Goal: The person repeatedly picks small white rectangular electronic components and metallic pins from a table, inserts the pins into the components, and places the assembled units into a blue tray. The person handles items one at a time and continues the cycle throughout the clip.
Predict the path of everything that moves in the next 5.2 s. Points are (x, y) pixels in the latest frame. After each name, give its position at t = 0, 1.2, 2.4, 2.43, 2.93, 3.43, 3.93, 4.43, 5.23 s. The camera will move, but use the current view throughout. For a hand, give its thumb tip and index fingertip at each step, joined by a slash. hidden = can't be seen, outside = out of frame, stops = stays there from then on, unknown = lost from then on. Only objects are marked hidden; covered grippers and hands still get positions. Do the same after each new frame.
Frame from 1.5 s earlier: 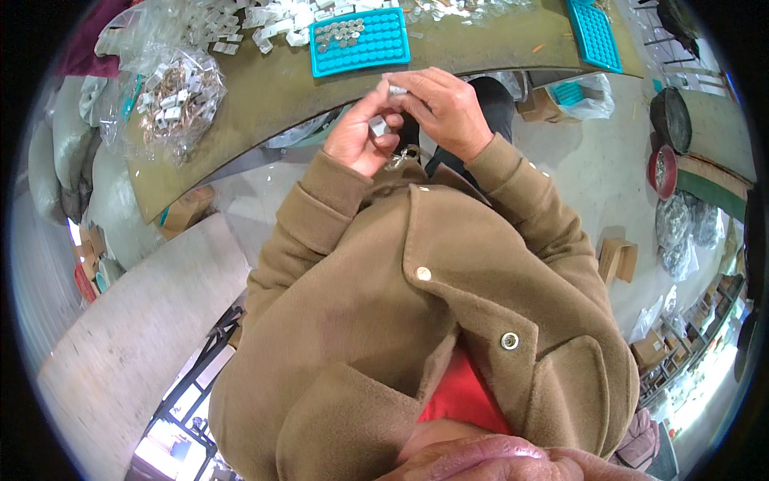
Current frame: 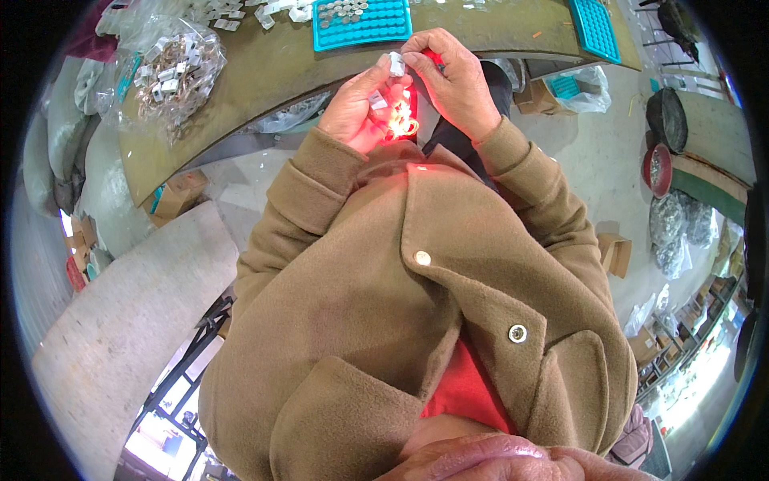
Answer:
white plastic battery case: (396, 64) (381, 63) hidden hidden hidden hidden hidden hidden hidden
coiled LED wire string: hidden hidden hidden hidden hidden outside (417, 27) (399, 53) (389, 78)
left hand: (379, 58)/(397, 64) (366, 57)/(381, 61) (133, 42)/(136, 39) (129, 49)/(132, 44) (396, 51)/(409, 52) (389, 5)/outside (413, 5)/outside (395, 40)/(395, 37) (295, 20)/(290, 30)
right hand: (410, 57)/(411, 53) (389, 57)/(391, 53) outside outside outside outside outside (409, 24)/(411, 21) (382, 49)/(387, 51)

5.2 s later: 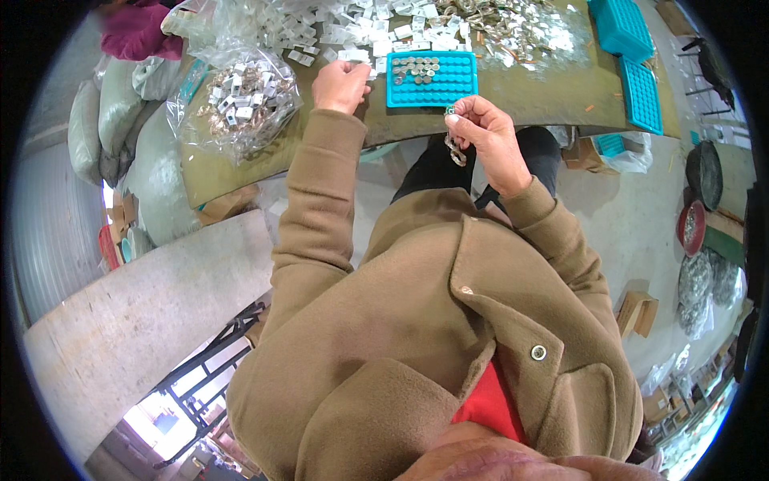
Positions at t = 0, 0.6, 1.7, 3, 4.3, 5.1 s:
coiled LED wire string: (454, 147) (430, 139) (448, 161) (429, 137) hidden hidden
white plastic battery case: (354, 57) (396, 87) (414, 106) (402, 103) stops
left hand: (368, 66)/(362, 73) (387, 104)/(394, 89) (413, 114)/(418, 107) (404, 116)/(410, 114) (404, 114)/(410, 101) (403, 120)/(409, 108)
right hand: (451, 117)/(454, 120) (419, 96)/(416, 96) (428, 132)/(426, 122) (436, 74)/(435, 68) (409, 109)/(415, 101) (416, 115)/(413, 111)

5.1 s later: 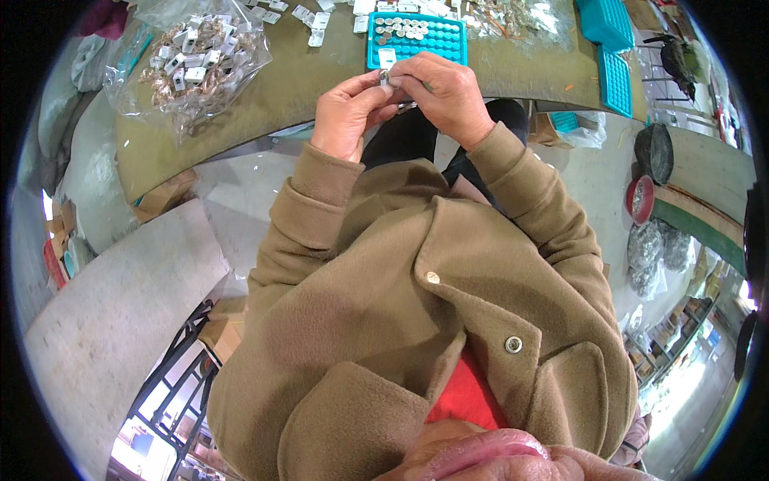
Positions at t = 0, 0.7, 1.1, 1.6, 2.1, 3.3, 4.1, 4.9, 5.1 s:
coiled LED wire string: hidden (392, 99) (399, 96) (415, 104) (433, 114) (459, 133) (444, 136) (433, 146) (437, 146)
white plastic battery case: (387, 66) (362, 55) (377, 52) (398, 66) (418, 59) (447, 96) (453, 93) (448, 95) (447, 96)
left hand: (384, 83)/(389, 72) (357, 66)/(366, 66) (374, 69)/(381, 63) (396, 77)/(396, 64) (408, 77)/(416, 71) (434, 91)/(444, 103) (441, 86)/(462, 94) (437, 87)/(451, 97) (434, 87)/(447, 97)
right hand: (401, 78)/(397, 73) (390, 42)/(385, 37) (394, 56)/(396, 47) (410, 71)/(409, 64) (424, 61)/(419, 71) (458, 110)/(458, 92) (500, 98)/(499, 90) (465, 94)/(460, 90) (463, 94)/(461, 92)

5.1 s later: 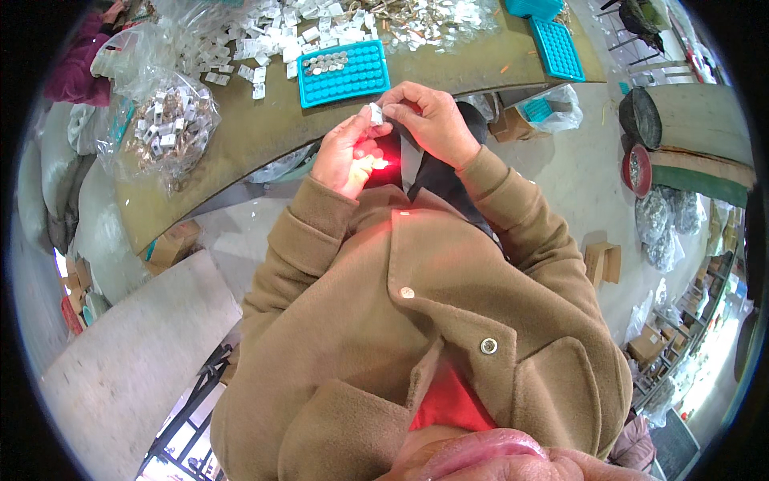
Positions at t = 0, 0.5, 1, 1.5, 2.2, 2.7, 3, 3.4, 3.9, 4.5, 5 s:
coiled LED wire string: (379, 162) (375, 153) (391, 152) (384, 126) (374, 180) (362, 194) (359, 171) hidden hidden hidden (352, 166)
white plastic battery case: (376, 114) (384, 106) hidden hidden hidden hidden hidden hidden hidden (316, 145) hidden
coiled LED wire string: hidden hidden (442, 39) (378, 68) (365, 130) (347, 154) (363, 121) (371, 135) (379, 140) (366, 136) (368, 146)
white plastic battery case: hidden hidden hidden hidden hidden hidden hidden hidden (261, 81) (343, 95) (341, 94)
left hand: (362, 109)/(378, 115) (377, 101)/(387, 102) (381, 89)/(387, 98) (355, 57)/(372, 55) (373, 99)/(378, 101) (356, 125)/(358, 128) (361, 123)/(358, 120) (360, 127)/(361, 123) (262, 90)/(247, 92) (332, 110)/(334, 95) (335, 114)/(335, 97)
right hand: (389, 108)/(388, 107) (428, 44)/(430, 48) (451, 21)/(454, 22) (404, 76)/(401, 66) (397, 86)/(383, 75) (387, 124)/(372, 108) (371, 117)/(371, 113) (383, 106)/(383, 105) (371, 118)/(376, 116) (354, 107)/(353, 104) (364, 106)/(361, 110)

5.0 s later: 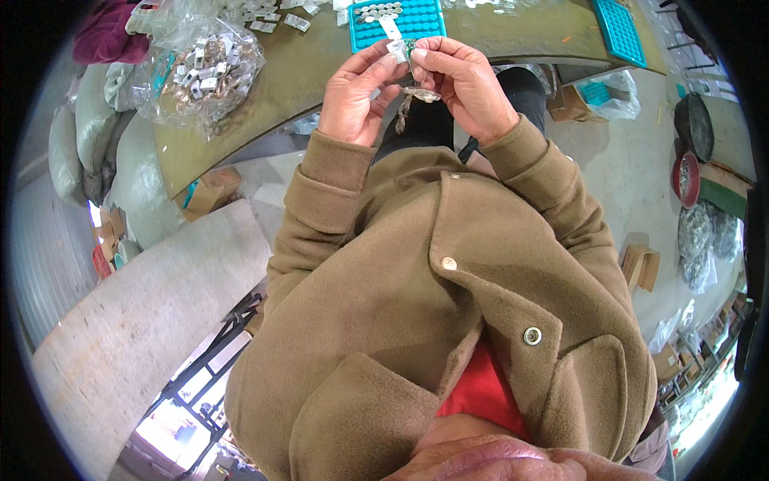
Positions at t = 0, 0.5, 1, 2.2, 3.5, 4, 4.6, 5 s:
coiled LED wire string: (402, 114) (393, 112) (397, 121) (389, 120) (378, 105) (381, 106) (377, 104) (391, 110)
coiled LED wire string: (421, 94) (425, 98) (430, 98) (406, 76) (400, 68) (395, 69) (391, 71) (406, 76)
white plastic battery case: (394, 40) (401, 38) (399, 46) (369, 48) (372, 38) (372, 38) (366, 38) (386, 39)
left hand: (387, 59)/(388, 44) (396, 59)/(393, 37) (400, 57)/(400, 55) (359, 54)/(371, 53) (369, 51)/(376, 45) (367, 51)/(373, 47) (360, 50)/(372, 48) (383, 53)/(391, 49)
right hand: (418, 52)/(415, 56) (418, 58)/(418, 60) (413, 68)/(410, 60) (419, 40)/(420, 33) (384, 40)/(387, 30) (385, 43)/(382, 42) (383, 20)/(380, 14) (396, 41)/(396, 33)

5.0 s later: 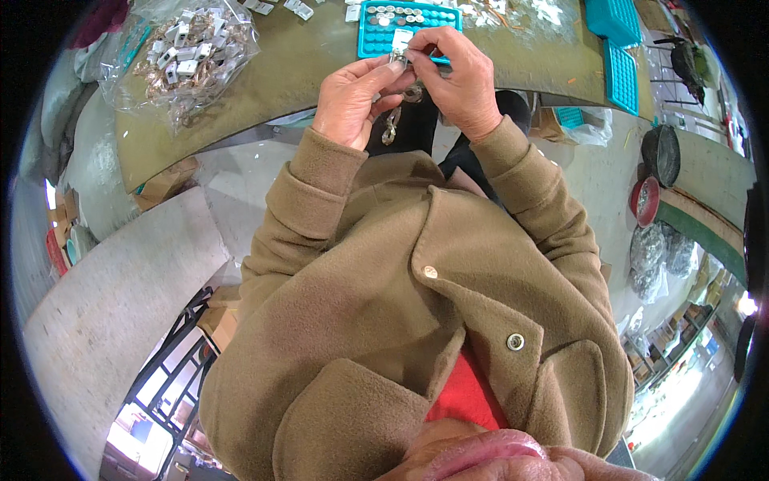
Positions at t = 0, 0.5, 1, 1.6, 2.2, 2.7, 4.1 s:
coiled LED wire string: (390, 126) (400, 135) (426, 150) (438, 159) (427, 167) (423, 156) (443, 145)
white plastic battery case: (371, 98) (388, 107) (405, 118) (414, 123) (422, 127) hidden (429, 109)
coiled LED wire string: (412, 93) (427, 103) (442, 114) (441, 118) (449, 111) (435, 131) (451, 117)
white plastic battery case: (400, 48) (417, 62) (437, 70) (430, 81) (445, 95) (447, 89) (457, 71)
left hand: (394, 64)/(401, 60) (413, 80)/(412, 62) (419, 79)/(430, 77) (407, 74)/(424, 80) (438, 95)/(448, 98) (443, 87)/(456, 94) (443, 70)/(458, 74)
right hand: (413, 55)/(416, 46) (424, 73)/(430, 61) (435, 66)/(428, 73) (439, 94)/(423, 70) (465, 102)/(467, 81) (481, 66)/(488, 48) (521, 47)/(511, 43)

